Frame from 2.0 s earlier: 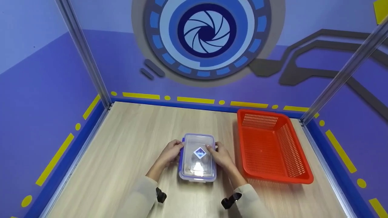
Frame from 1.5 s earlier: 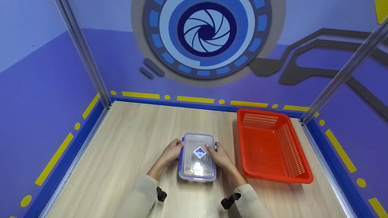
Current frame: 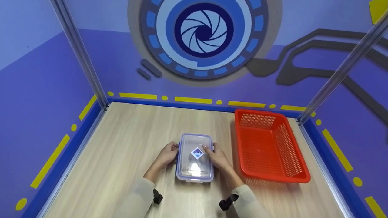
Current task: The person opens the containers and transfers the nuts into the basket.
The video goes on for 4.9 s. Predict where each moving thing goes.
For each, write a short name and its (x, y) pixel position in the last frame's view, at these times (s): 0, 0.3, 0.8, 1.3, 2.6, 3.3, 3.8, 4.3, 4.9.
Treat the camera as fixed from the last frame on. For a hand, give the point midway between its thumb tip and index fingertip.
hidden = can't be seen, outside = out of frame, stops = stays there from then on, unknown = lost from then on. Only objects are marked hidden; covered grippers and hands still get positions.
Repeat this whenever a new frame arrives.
clear plastic lid with blue rim: (196, 156) (196, 156) (196, 156) (196, 156) (196, 156) (196, 156) (196, 154) (195, 147) (191, 140)
left hand: (181, 150) (181, 151) (181, 146) (181, 139) (184, 152) (184, 152) (184, 150) (182, 144) (176, 137)
right hand: (209, 147) (209, 147) (209, 147) (211, 147) (214, 158) (214, 158) (214, 156) (212, 150) (209, 142)

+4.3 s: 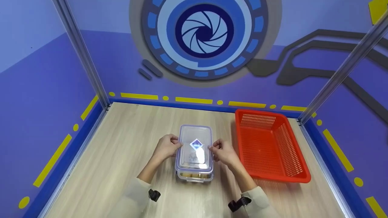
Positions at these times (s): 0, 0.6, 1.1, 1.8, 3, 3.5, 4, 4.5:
clear plastic lid with blue rim: (195, 147) (191, 140) (183, 132) (177, 121) (162, 134) (151, 138) (147, 142) (146, 148)
left hand: (182, 144) (177, 137) (169, 130) (162, 121) (147, 131) (137, 135) (133, 140) (133, 147)
right hand: (213, 149) (209, 142) (201, 133) (198, 125) (182, 136) (171, 141) (165, 146) (164, 152)

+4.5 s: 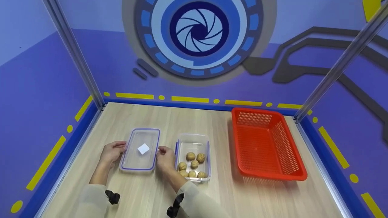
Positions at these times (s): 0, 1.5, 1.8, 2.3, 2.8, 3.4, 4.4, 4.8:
left hand: (129, 147) (128, 152) (128, 152) (128, 153) (130, 144) (154, 134) (179, 141) (181, 144)
right hand: (161, 152) (161, 157) (161, 157) (159, 158) (155, 158) (174, 150) (197, 145) (192, 148)

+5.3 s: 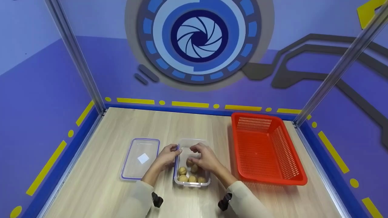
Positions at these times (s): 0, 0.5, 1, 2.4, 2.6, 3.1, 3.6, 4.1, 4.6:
light brown walnut: (190, 162) (190, 162) (190, 161) (189, 160) (190, 159) (191, 157) (205, 146) (233, 137) (247, 134)
right hand: (192, 156) (191, 158) (192, 159) (192, 160) (192, 160) (192, 158) (206, 149) (235, 139) (249, 135)

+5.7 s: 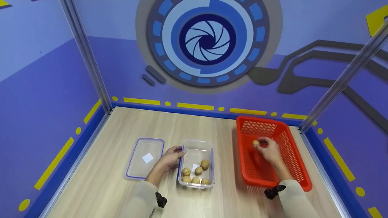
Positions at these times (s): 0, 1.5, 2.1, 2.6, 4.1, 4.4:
light brown walnut: (256, 143) (246, 159) stops
right hand: (258, 144) (235, 139) (208, 152) (192, 162) (188, 171) (188, 172)

